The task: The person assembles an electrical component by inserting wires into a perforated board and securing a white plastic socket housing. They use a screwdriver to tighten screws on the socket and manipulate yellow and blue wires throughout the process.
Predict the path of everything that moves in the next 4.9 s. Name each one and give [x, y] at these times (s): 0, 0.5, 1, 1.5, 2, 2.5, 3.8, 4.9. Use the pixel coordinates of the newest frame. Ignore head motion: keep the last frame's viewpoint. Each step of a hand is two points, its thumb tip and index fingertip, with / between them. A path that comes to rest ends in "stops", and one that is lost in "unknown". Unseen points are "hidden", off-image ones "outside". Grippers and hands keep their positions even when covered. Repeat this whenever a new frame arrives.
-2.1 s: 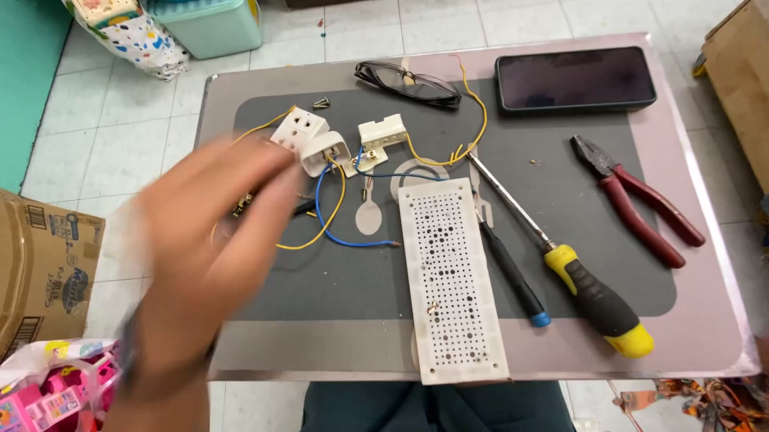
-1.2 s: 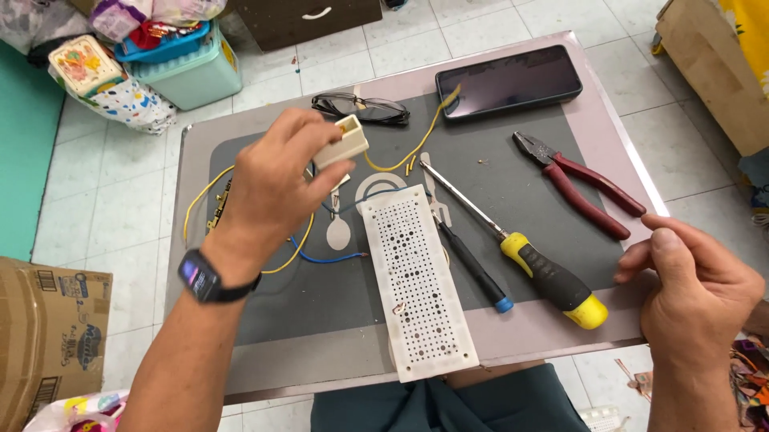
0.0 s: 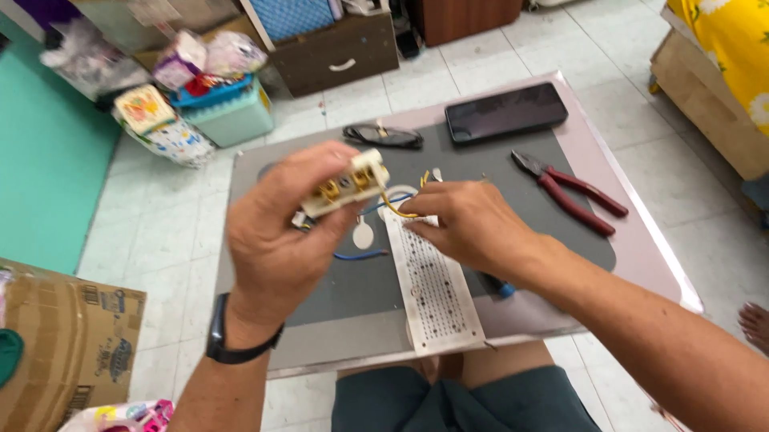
cream plastic socket housing: [346, 185] [335, 231] [346, 245] [340, 249] stops
white perforated board: [434, 283] [434, 283] [434, 283] [434, 283] [434, 283] [434, 283] [434, 283] [433, 225]
yellow socket wire: [406, 215] [418, 197] [401, 208] [393, 192] [392, 207] [380, 198] [403, 204] [352, 166]
dark blue socket wire: [384, 203] [343, 307] [353, 309] stops
left hand: [364, 201]/[346, 164] [342, 235]/[341, 228] [373, 249]/[355, 217] [376, 210]/[394, 198] [384, 196]/[379, 223] [381, 190]/[370, 222] [401, 188]/[379, 207] [345, 157]/[337, 186]
right hand: [408, 226]/[406, 211] [457, 189]/[455, 187] [429, 204]/[430, 204] [453, 192]/[461, 204] [439, 214]/[445, 220] [440, 230]/[443, 232] [469, 339]/[483, 309] [451, 281]/[443, 270]

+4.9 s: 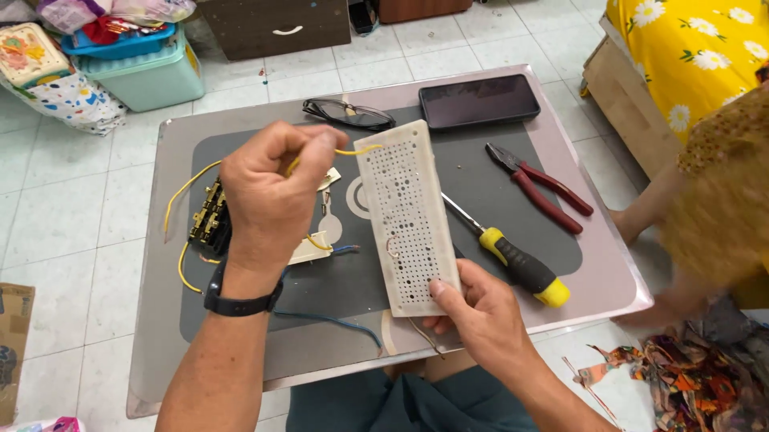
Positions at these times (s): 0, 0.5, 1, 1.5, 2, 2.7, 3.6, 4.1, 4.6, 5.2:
white perforated board: [410, 220] [408, 221] [409, 222] [413, 222] [407, 222] [396, 231] [428, 217] [432, 219] [432, 217] [425, 228]
yellow socket wire: [341, 152] [325, 179] [335, 176] [368, 166] [385, 149] [376, 158] [394, 176] [403, 172] [408, 169] [396, 157]
dark blue socket wire: [318, 318] [318, 318] [318, 318] [318, 318] [318, 318] [318, 318] [318, 318] [351, 295] [398, 318] hidden
left hand: [326, 140]/[316, 175] [352, 150]/[345, 177] [360, 150]/[355, 173] [395, 142]/[384, 164] [373, 156]/[378, 168] [372, 165]/[360, 189] [298, 286]/[277, 317] [330, 282]/[306, 308] [373, 309]/[371, 314] [363, 195]/[383, 169]
right hand: [435, 282]/[423, 269] [432, 287]/[425, 267] [432, 288]/[425, 269] [430, 293]/[425, 274] [431, 292]/[427, 255] [381, 186]/[382, 146] [435, 160]/[417, 151] [441, 162]/[426, 153] [434, 163]/[425, 151] [415, 163]/[407, 148]

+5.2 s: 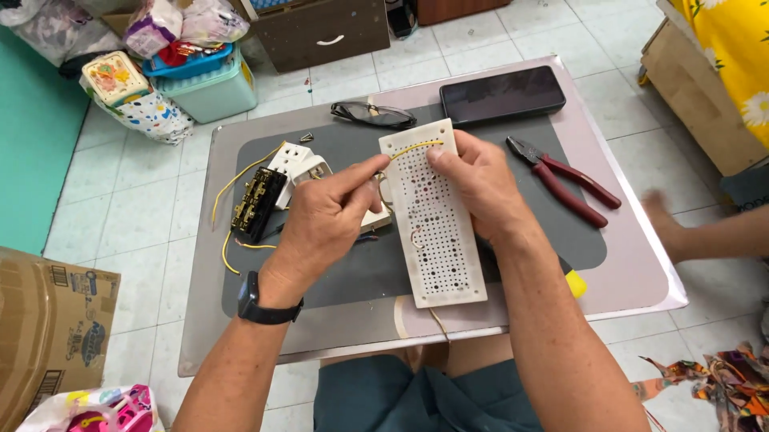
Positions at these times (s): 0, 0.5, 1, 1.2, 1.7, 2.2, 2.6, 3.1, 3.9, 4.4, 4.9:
cream plastic socket housing: [376, 218] [376, 218] [376, 218] [376, 218] [376, 218] [376, 218] [386, 227] [399, 239] [355, 254] [360, 240] [372, 204]
yellow socket wire: [406, 150] [393, 152] [409, 157] [396, 167] [393, 173] [399, 167] [408, 156] [404, 163] [393, 173] [404, 147] [395, 151]
dark blue socket wire: hidden hidden hidden hidden [374, 162] [379, 163] [383, 158] [390, 153] [374, 166] [371, 171] [368, 176]
left hand: [373, 185]/[391, 160] [396, 182]/[391, 190] [398, 188]/[416, 173] [364, 174]/[383, 152] [370, 171]/[370, 170] [374, 167]/[370, 174] [364, 158]/[360, 174] [379, 155]/[393, 140] [354, 183]/[357, 199] [382, 148]/[385, 146] [372, 204]/[376, 192]
right hand: [423, 154]/[418, 141] [404, 178]/[415, 133] [417, 162]/[416, 147] [422, 156]/[416, 147] [422, 155]/[416, 145] [424, 157]/[416, 140] [421, 159]/[416, 141] [429, 152]/[424, 137] [423, 153]/[417, 140] [420, 153]/[410, 143] [427, 146]/[418, 138]

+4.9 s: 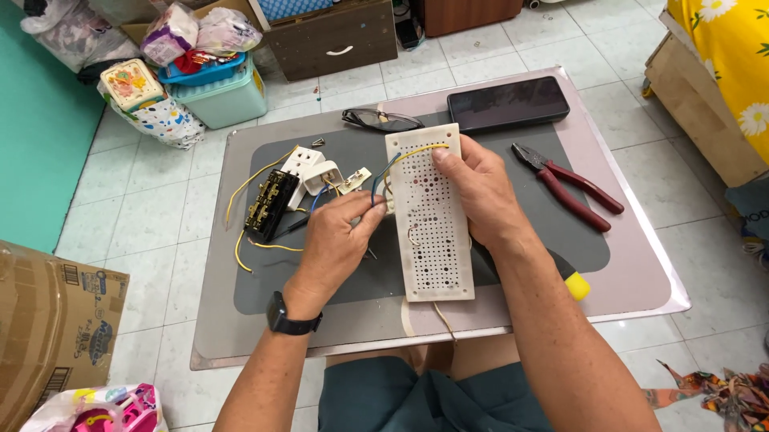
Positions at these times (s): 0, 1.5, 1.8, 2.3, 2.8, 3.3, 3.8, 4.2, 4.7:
cream plastic socket housing: [382, 206] [363, 179] [385, 180] [354, 205] [376, 199] [397, 170] [413, 163] [414, 145] [399, 147]
white perforated board: [431, 215] [431, 205] [431, 209] [415, 229] [417, 245] [426, 224] [423, 221] [429, 227] [422, 225]
yellow socket wire: [404, 156] [399, 151] [407, 149] [386, 190] [434, 173] [487, 154] [475, 141] [461, 139] [469, 145]
dark blue socket wire: [377, 180] [386, 146] [394, 149] [362, 174] [406, 168] [447, 163] [485, 158] hidden hidden
left hand: [381, 207]/[384, 196] [400, 112]/[378, 138] [414, 114]/[405, 124] [383, 137]/[384, 151] [371, 157]/[377, 157] [364, 143]/[373, 146] [404, 187]/[395, 152] [390, 162]/[394, 135] [385, 171]/[381, 136]
right hand: [435, 152]/[426, 144] [439, 154]/[432, 133] [449, 149]/[440, 125] [459, 146]/[445, 136] [464, 171]/[455, 172] [427, 162]/[417, 150] [423, 164]/[406, 150] [426, 166]/[405, 157] [416, 173]/[404, 162]

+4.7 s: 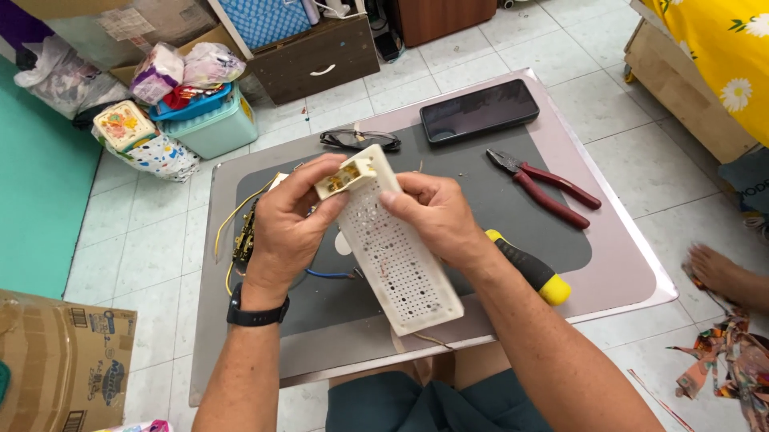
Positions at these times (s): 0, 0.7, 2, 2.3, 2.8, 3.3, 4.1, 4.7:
cream plastic socket housing: [346, 179] [350, 186] [362, 171] [366, 172] [378, 167] [509, 69] [500, 92] [494, 108]
white perforated board: [395, 242] [392, 232] [391, 215] [396, 215] [399, 215] [497, 142] [524, 168] [490, 174]
yellow socket wire: [433, 160] [445, 169] hidden hidden hidden hidden [484, 171] hidden
dark blue socket wire: hidden hidden hidden hidden hidden [448, 114] [467, 135] [436, 140]
left hand: [350, 195]/[342, 162] [346, 196]/[340, 176] [364, 179]/[356, 157] [367, 179]/[360, 159] [380, 186]/[361, 142] [326, 182]/[334, 180] [331, 230]/[336, 221] [322, 218]/[334, 212]
right hand: [382, 193]/[372, 183] [387, 191]/[372, 177] [400, 168]/[387, 158] [377, 160]/[372, 154] [391, 154]/[388, 144] [529, 60]/[514, 50] [555, 106]/[575, 131] [506, 91]/[516, 111]

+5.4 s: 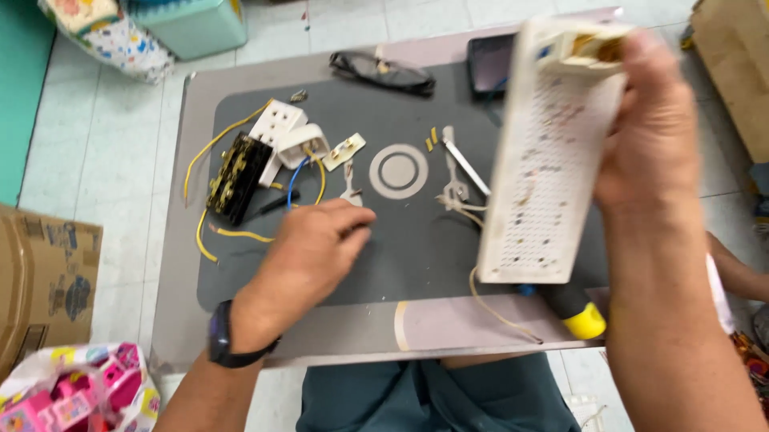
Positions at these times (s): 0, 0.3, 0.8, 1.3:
cream plastic socket housing: [589, 50] [563, 57] [558, 64] [548, 74]
white perforated board: [553, 156] [538, 167] [540, 177] [542, 186]
small silver screw: [398, 167] [426, 99] hidden hidden
left hand: [362, 231]/[373, 221] [417, 105]/[431, 89] [598, 38]/[601, 37] [578, 41]/[575, 39]
right hand: [632, 39]/[586, 31] [596, 50]/[556, 57] [578, 54]/[559, 78] [571, 65]/[546, 80]

